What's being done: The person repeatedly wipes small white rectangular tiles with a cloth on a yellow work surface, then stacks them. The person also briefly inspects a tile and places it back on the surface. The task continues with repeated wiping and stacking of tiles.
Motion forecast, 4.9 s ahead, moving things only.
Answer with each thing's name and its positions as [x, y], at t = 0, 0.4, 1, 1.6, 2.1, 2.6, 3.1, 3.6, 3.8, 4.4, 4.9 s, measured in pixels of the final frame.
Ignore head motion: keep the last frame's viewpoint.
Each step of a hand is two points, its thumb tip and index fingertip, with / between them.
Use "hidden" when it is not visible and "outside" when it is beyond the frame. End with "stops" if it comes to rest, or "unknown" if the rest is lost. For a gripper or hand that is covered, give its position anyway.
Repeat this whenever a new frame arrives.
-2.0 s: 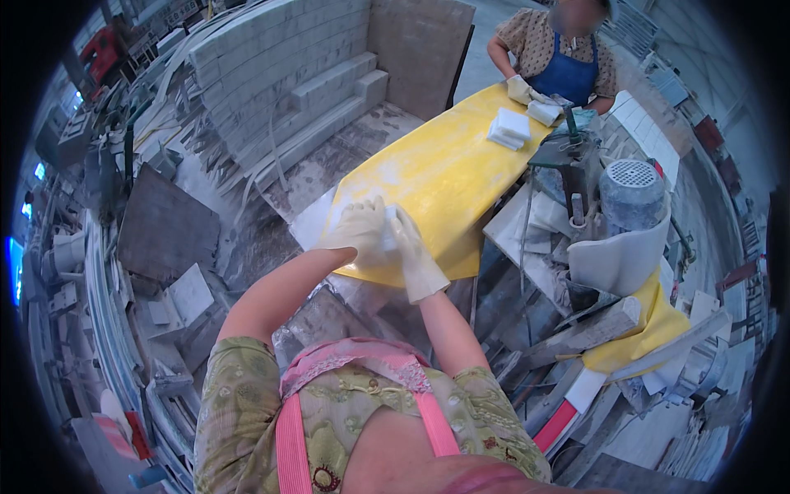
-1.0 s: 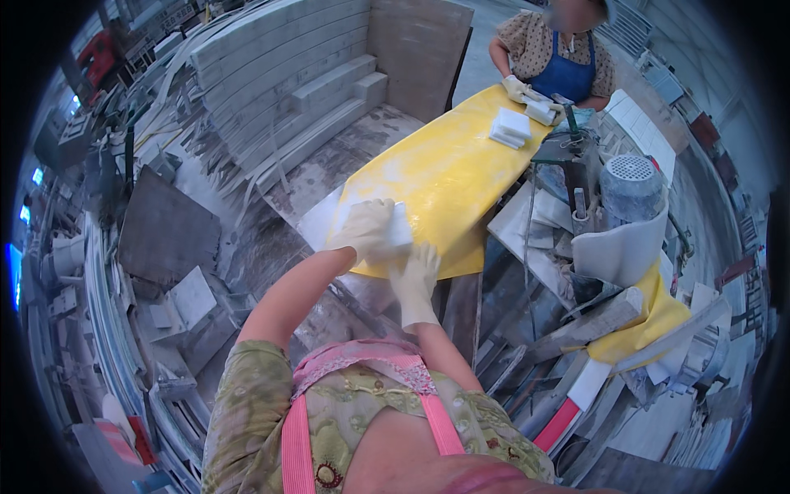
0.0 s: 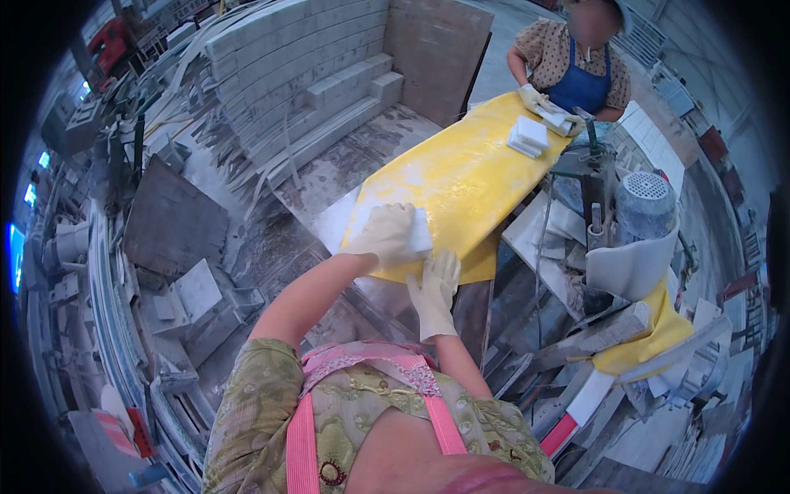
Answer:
stack of white square tiles: [417, 232] [418, 233] [420, 230] [423, 231] [407, 222] [386, 223] [369, 226] [363, 212] [350, 195] [258, 155] [233, 136]
left hand: [421, 250]/[405, 218] [417, 254]/[404, 218] [421, 248]/[408, 221] [418, 254]/[411, 220] [412, 243]/[400, 207] [382, 246]/[376, 202] [366, 236]/[368, 200] [355, 199]/[368, 199] [336, 180]/[350, 187] [245, 147]/[268, 152] [221, 127]/[247, 129]
right hand: [411, 276]/[433, 248] [404, 270]/[430, 250] [419, 275]/[435, 253] [417, 268]/[439, 246] [410, 252]/[436, 239] [397, 218]/[412, 225] [410, 224]/[400, 233] [391, 201]/[393, 198] [339, 200]/[379, 182] [262, 150]/[281, 142] [230, 131]/[251, 129]

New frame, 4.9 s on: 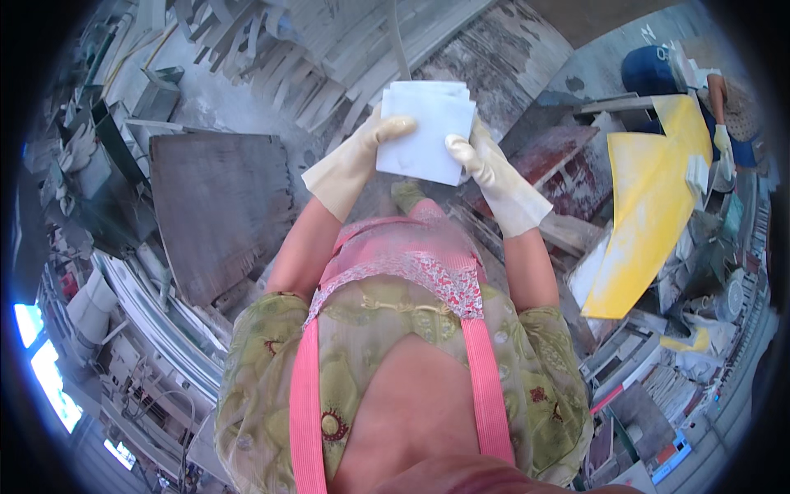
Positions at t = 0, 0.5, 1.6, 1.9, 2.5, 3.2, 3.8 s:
stack of white square tiles: [426, 131] [450, 59] [433, 34] [432, 38] [421, 44] [431, 7] outside
left hand: [412, 124]/[434, 100] [451, 40]/[452, 44] [426, 34]/[421, 27] [430, 28]/[423, 27] [415, 64]/[410, 28] [437, 1]/outside outside
right hand: [451, 145]/[443, 99] [465, 57]/[458, 56] [438, 38]/[446, 28] [439, 48]/[443, 41] [429, 70]/[430, 22] [424, 23]/outside outside

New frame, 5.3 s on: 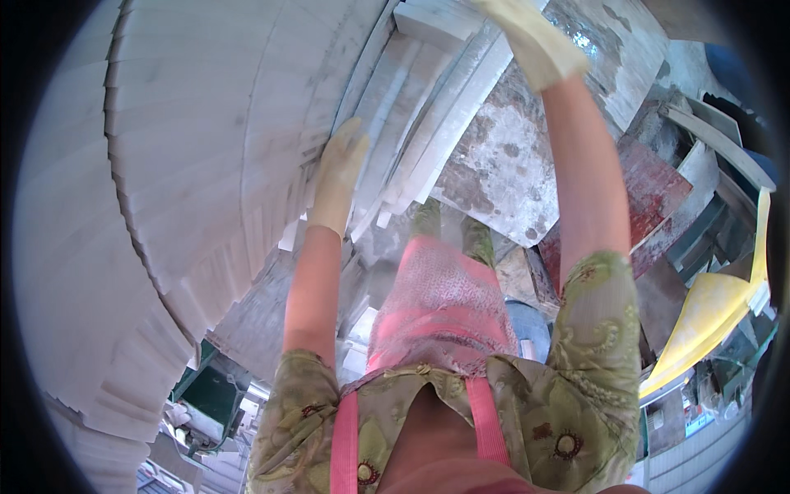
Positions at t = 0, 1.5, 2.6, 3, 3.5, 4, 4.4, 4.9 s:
left hand: [366, 138]/[357, 121] [366, 143]/[362, 128] [369, 139]/[362, 123] [365, 139]/[362, 122] [361, 115]/[356, 104] [418, 246]/[418, 243] [527, 331]/[517, 329] [579, 421]/[563, 415]
right hand: outside [449, 20]/[473, 15] [447, 12]/outside [497, 63]/[504, 52] [532, 250]/[534, 241] [523, 332]/[514, 332] [512, 348]/[504, 344] [529, 365]/[524, 362]

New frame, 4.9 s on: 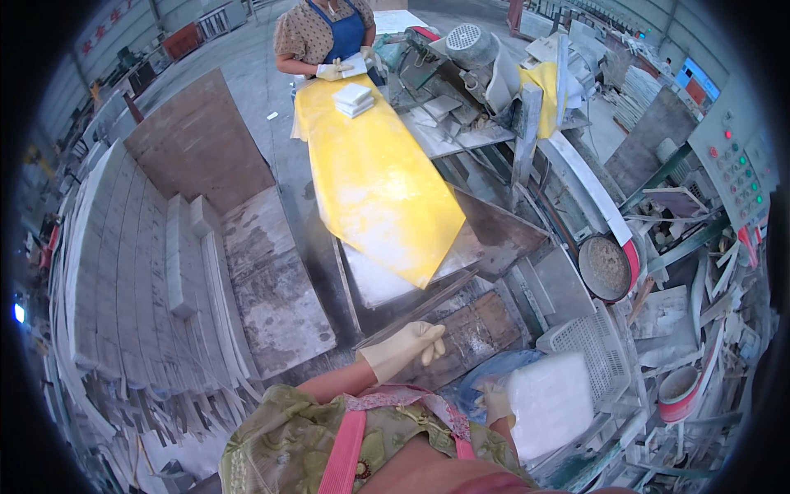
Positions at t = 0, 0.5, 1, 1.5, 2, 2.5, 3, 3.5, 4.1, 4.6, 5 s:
small stack of white tiles: hidden hidden hidden [614, 234] [604, 223] [574, 208] [526, 187] [425, 224] [403, 240] [404, 245] [406, 237]
left hand: [441, 326]/[437, 351] [483, 257]/[486, 248] [481, 210]/[479, 206] [526, 199]/[522, 197] [518, 203]/[515, 201] [501, 202]/[497, 202] [500, 184]/[497, 198] [422, 212]/[416, 230] [413, 230]/[401, 248] stops
right hand: [483, 385]/[477, 390] [526, 330]/[521, 336] [605, 271]/[627, 263] [605, 245]/[621, 219] [598, 232]/[609, 205] [584, 197]/[593, 171] [526, 213]/[517, 166] [428, 250]/[404, 195] [420, 275]/[390, 215] [431, 271]/[396, 222] [427, 267]/[387, 215]

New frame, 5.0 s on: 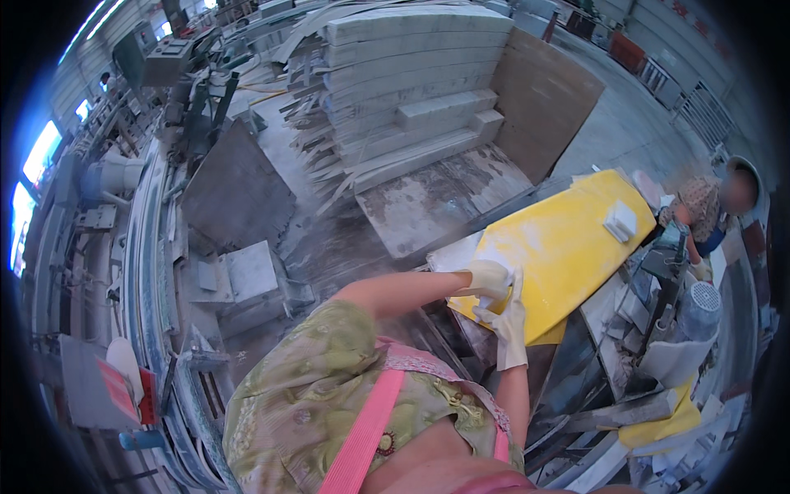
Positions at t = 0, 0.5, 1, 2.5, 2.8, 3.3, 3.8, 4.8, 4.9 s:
small stack of white tiles: [500, 291] [489, 290] [480, 274] [469, 258] [475, 272] [509, 280] [511, 295] [526, 285] [527, 287]
small stack of white tiles: hidden hidden outside outside outside [576, 396] [531, 276] [537, 275] [538, 276]
left hand: [502, 295]/[492, 292] [496, 294]/[493, 287] [501, 272]/[486, 252] [489, 251]/[481, 237] [492, 266]/[486, 256] [523, 275]/[516, 269] [538, 284]/[522, 286] [539, 288]/[529, 278] [538, 289]/[528, 280]
right hand: [472, 314]/[517, 270] [501, 338]/[523, 322] outside outside outside [584, 405]/[583, 401] [517, 299]/[523, 291] [518, 302]/[537, 266] [525, 301]/[547, 267]

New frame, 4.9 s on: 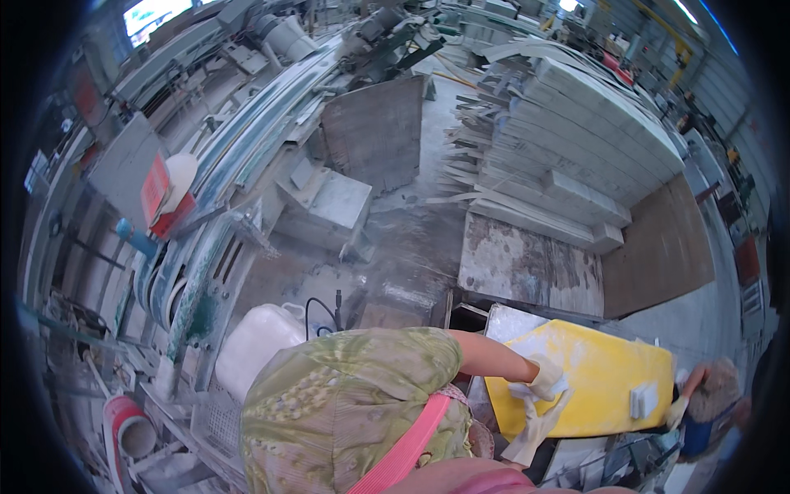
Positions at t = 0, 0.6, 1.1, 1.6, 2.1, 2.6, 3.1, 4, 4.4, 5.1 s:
small stack of white tiles: [541, 390] [535, 366] [540, 363] [536, 361] [535, 361] [535, 364] [539, 369] [548, 372] stops
small stack of white tiles: hidden outside outside outside outside outside [546, 421] [546, 391] [551, 390] [552, 387]
left hand: [548, 399]/[546, 386] [541, 380]/[535, 354] [544, 374]/[545, 348] [547, 368]/[549, 344] [546, 368]/[548, 345] [544, 373]/[542, 347] [547, 379]/[551, 353] [553, 380]/[551, 361] [538, 394]/[556, 362] [541, 389]/[558, 359]
right hand: [531, 400]/[568, 388] outside outside outside outside outside [546, 413]/[543, 410] [534, 372]/[541, 386] [504, 375]/[557, 386] [499, 384]/[549, 386]

